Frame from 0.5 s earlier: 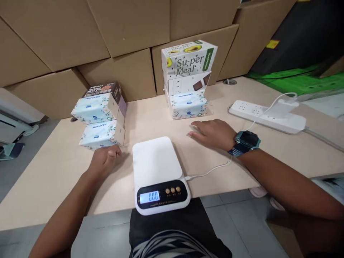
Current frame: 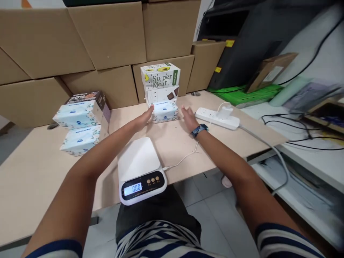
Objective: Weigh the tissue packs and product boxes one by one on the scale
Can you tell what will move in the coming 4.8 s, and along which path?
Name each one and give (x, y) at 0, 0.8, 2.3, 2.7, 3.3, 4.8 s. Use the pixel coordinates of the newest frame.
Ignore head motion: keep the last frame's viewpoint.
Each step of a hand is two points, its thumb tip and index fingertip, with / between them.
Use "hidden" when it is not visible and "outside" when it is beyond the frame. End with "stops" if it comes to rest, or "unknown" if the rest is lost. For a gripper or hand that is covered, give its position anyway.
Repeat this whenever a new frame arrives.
blue-white floral tissue pack: (164, 112) (140, 151) (144, 147) (144, 147) (144, 147) (75, 138)
left hand: (160, 105)/(160, 108) (106, 176)/(116, 156) (121, 186)/(113, 138) (115, 177)/(113, 139) (128, 173)/(114, 135) (76, 147)/(64, 139)

